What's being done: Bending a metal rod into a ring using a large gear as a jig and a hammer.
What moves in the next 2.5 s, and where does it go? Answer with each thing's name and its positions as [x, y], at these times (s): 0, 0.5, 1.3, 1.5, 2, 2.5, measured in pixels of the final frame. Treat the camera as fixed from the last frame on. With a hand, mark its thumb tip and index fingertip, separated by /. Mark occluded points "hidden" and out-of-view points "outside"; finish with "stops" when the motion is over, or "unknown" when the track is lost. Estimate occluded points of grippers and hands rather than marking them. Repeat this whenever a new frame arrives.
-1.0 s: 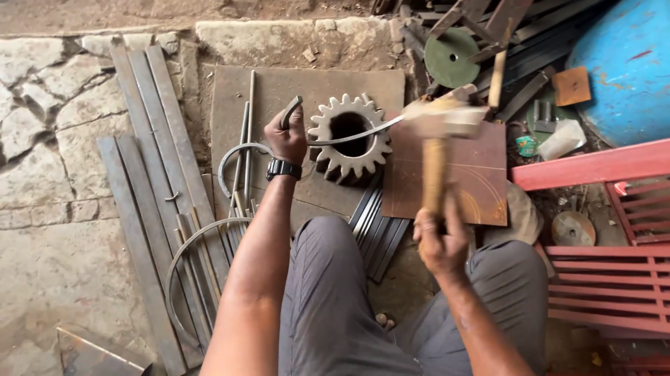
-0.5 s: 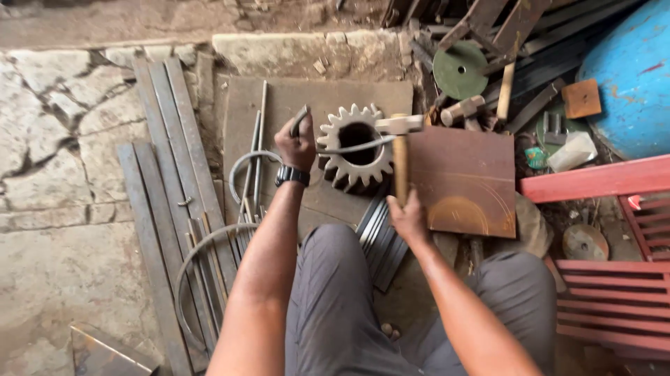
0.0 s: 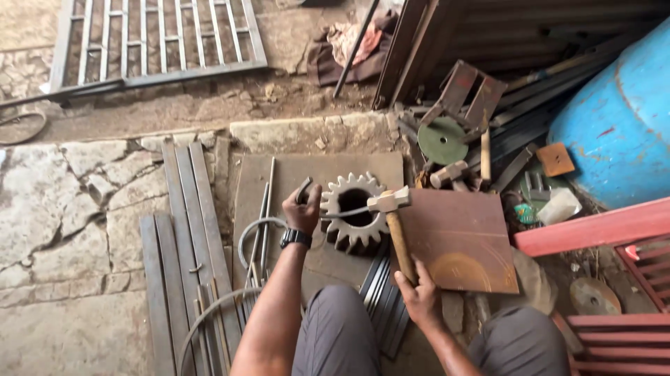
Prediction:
curved metal rod: [330, 216] [328, 222] [311, 238] [301, 248] [294, 279] [237, 311]
wooden-handled hammer: [396, 228] [380, 221] [384, 288] [373, 289] [387, 297] [385, 295]
left hand: [317, 186]/[313, 186] [316, 187]/[308, 200] [308, 303]/[309, 293] [287, 303]/[284, 293] [254, 338]/[269, 337] outside
right hand: [396, 273]/[405, 258] [389, 267]/[401, 243] [388, 324]/[391, 314] [383, 323]/[385, 315] [389, 293]/[402, 269] [326, 296]/[323, 279]

